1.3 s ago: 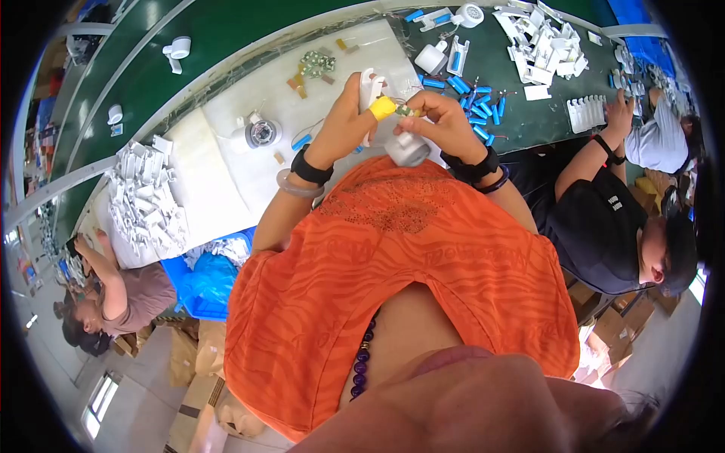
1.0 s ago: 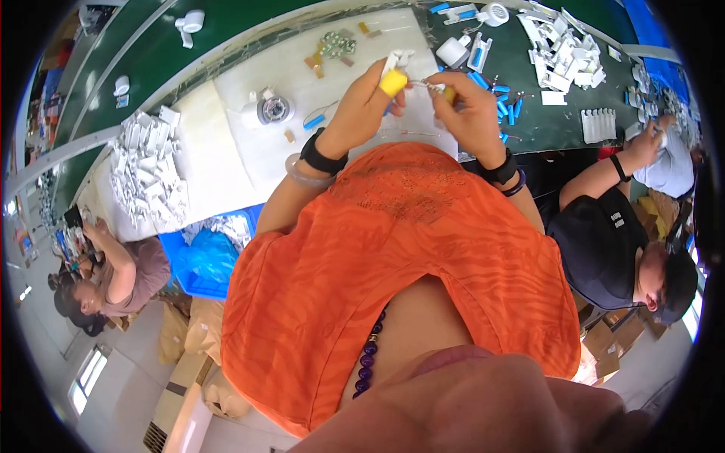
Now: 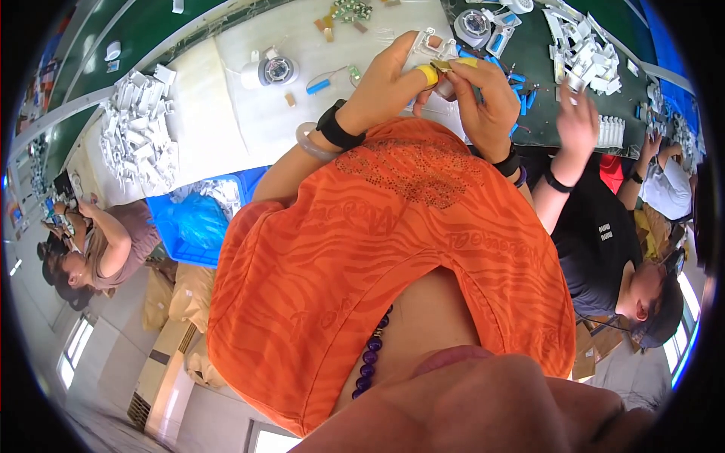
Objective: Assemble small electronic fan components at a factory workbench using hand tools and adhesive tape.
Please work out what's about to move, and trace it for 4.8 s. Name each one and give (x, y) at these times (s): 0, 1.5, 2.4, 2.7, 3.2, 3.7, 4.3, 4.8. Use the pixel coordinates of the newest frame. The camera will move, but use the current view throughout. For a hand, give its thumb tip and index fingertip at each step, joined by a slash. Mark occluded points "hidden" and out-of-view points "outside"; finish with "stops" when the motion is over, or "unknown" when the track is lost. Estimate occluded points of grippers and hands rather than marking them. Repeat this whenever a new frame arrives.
white mini fan assembly with blue battery: (435, 66) (437, 65) outside outside hidden hidden hidden hidden
white mini fan assembly with blue battery: (484, 29) (484, 29) (486, 28) (484, 32) (453, 44) (410, 62) (425, 52) (432, 49)
left hand: (423, 75)/(442, 49) (435, 72)/(447, 55) outside outside (441, 49)/(448, 13) (428, 67)/(436, 46) (423, 47)/(438, 38) (421, 69)/(441, 43)
right hand: (451, 77)/(455, 66) (451, 79)/(453, 70) (496, 21)/(497, 23) (497, 28)/(493, 34) (476, 46)/(469, 33) (452, 88)/(448, 80) (462, 65)/(465, 58) (449, 71)/(452, 59)

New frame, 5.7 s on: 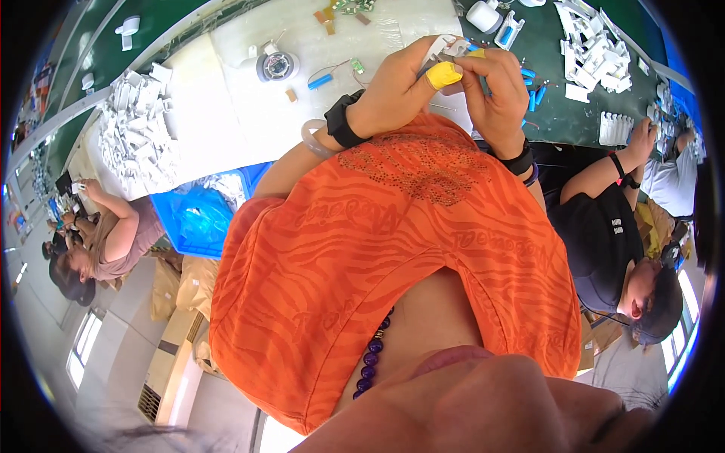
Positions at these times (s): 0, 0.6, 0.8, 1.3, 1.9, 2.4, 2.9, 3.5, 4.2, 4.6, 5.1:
white mini fan assembly with blue battery: (447, 60) (439, 42) outside outside stops
white mini fan assembly with blue battery: outside outside outside outside (476, 4) (480, 42) (461, 75) (455, 124) (430, 67) (449, 62) (453, 62)
left hand: (447, 70)/(454, 43) (427, 48)/(437, 47) outside outside (420, 11)/outside (458, 69)/(461, 17) (441, 80)/(449, 71) (413, 109)/(423, 111) (418, 44)/(429, 42) (431, 49)/(445, 41) (436, 70)/(458, 51)
right hand: (460, 70)/(463, 62) (446, 61)/(448, 51) (475, 41)/(484, 30) (498, 6)/(501, 20) (523, 12)/(506, 21) (512, 29)/(489, 30) (466, 52)/(451, 57) (464, 86)/(450, 91) (457, 68)/(467, 67) (471, 68)/(479, 60) (467, 71)/(470, 64)

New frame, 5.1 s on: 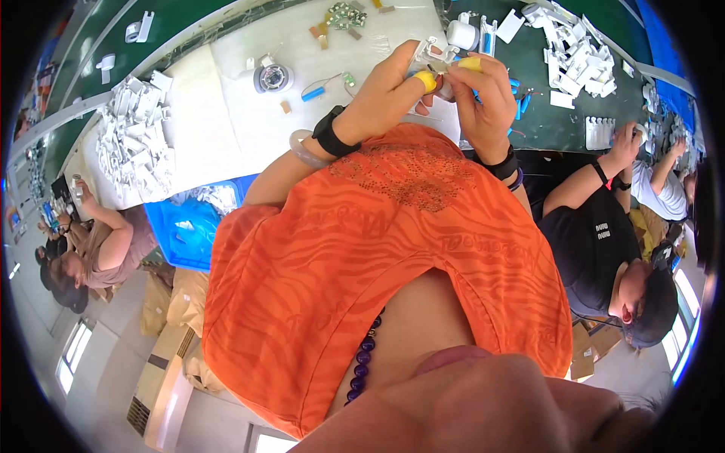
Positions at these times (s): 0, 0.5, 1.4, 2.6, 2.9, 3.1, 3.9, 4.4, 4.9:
white mini fan assembly with blue battery: (433, 66) (437, 69) (438, 73) (382, 24) outside outside outside stops
white mini fan assembly with blue battery: hidden hidden (495, 36) (495, 36) (498, 43) (494, 36) (490, 18) (493, 27) (435, 96)
left hand: (420, 78)/(440, 60) (426, 81)/(439, 63) (424, 84)/(438, 65) (353, 3)/(362, 3) outside outside (331, 17)/(340, 3) (357, 36)/(365, 20) (425, 101)/(435, 59)
right hand: (450, 79)/(451, 71) (450, 80)/(451, 70) (448, 80)/(450, 72) (476, 53)/(478, 46) (510, 40)/(508, 41) (516, 39)/(506, 39) (505, 25)/(490, 26) (502, 34)/(507, 35) (447, 89)/(455, 93)

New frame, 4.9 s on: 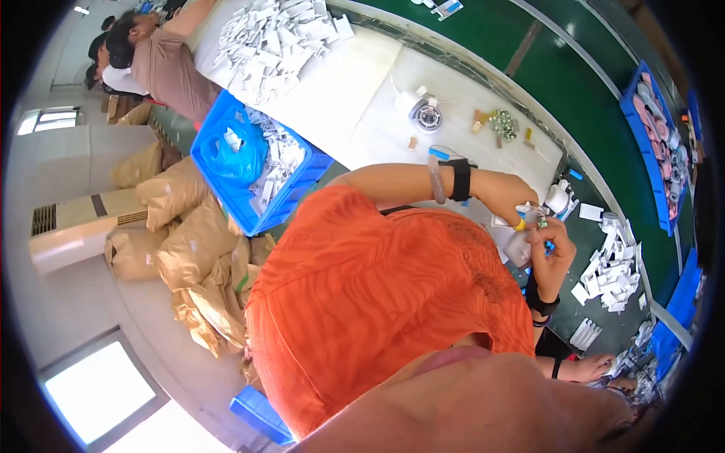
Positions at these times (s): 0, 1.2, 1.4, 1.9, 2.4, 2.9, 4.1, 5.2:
white mini fan assembly with blue battery: (523, 231) (524, 219) (529, 216) (530, 223) (530, 222) (532, 219) (518, 95) hidden
white mini fan assembly with blue battery: hidden hidden hidden (575, 227) (575, 227) (575, 227) (575, 227) (560, 243)
left hand: (515, 228)/(540, 208) (525, 206)/(530, 200) (517, 210)/(531, 201) (514, 226)/(538, 213) (514, 222)/(536, 211) (520, 222)/(528, 211) (519, 72)/(522, 78) (501, 152)/(510, 151)
right hand: (535, 233)/(537, 239) (541, 229)/(546, 221) (538, 231)/(544, 226) (527, 232)/(535, 229) (527, 229)/(536, 226) (528, 225)/(536, 222) (559, 230)/(573, 230) (576, 248)/(575, 246)

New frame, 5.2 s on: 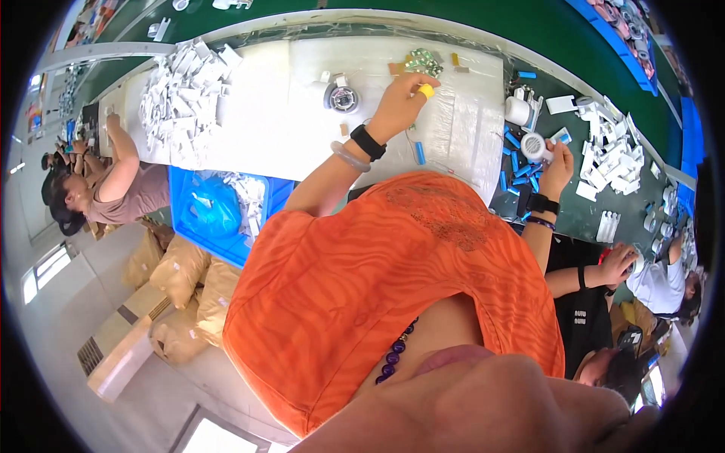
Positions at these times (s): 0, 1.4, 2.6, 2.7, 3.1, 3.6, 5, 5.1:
white mini fan assembly with blue battery: (542, 145) (524, 168) (527, 179) (529, 183) (504, 184) (493, 189) (491, 200) (492, 199)
left hand: (427, 93)/(435, 87) (502, 163)/(509, 154) (530, 136)/(529, 148) (532, 142)/(533, 156) (542, 170)/(543, 175) (534, 166)/(534, 169) (507, 177)/(509, 184) (508, 175)/(511, 180)
right hand: (560, 144)/(558, 141) (544, 169)/(544, 152) (543, 197)/(543, 185) (544, 201)/(544, 189) (524, 193)/(515, 179) (512, 191)/(512, 173) (533, 203)/(529, 190) (533, 199)/(530, 187)

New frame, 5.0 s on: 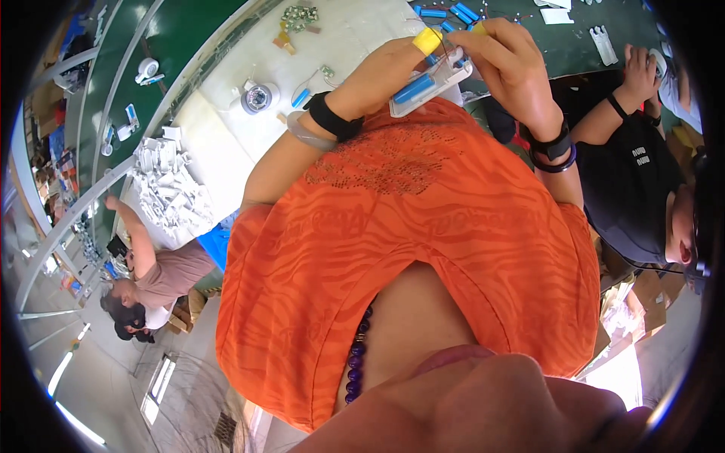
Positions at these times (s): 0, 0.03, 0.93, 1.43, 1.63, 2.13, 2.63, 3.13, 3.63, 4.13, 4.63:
white mini fan assembly with blue battery: (433, 83) (433, 81) (443, 24) (420, 35) (431, 41) (414, 34) (403, 30) (413, 33) (411, 32) (414, 32) (330, 2)
left hand: (433, 48)/(449, 55) (432, 45)/(447, 49) (444, 16)/(424, 13) (427, 31)/(423, 32) (436, 38)/(437, 33) (400, 19)/(410, 10) (396, 44)/(405, 20) (404, 54)/(410, 25) (413, 48)/(415, 17) (404, 39)/(413, 28) outside
right hand: (482, 55)/(457, 42) (479, 51)/(456, 38) (464, 24)/(464, 18) (459, 34)/(460, 27) (463, 30)/(466, 20) (445, 32)/(439, 15) (424, 38)/(419, 28) (429, 43)/(423, 34) (430, 41)/(424, 32) (423, 45)/(421, 36) (431, 5)/outside

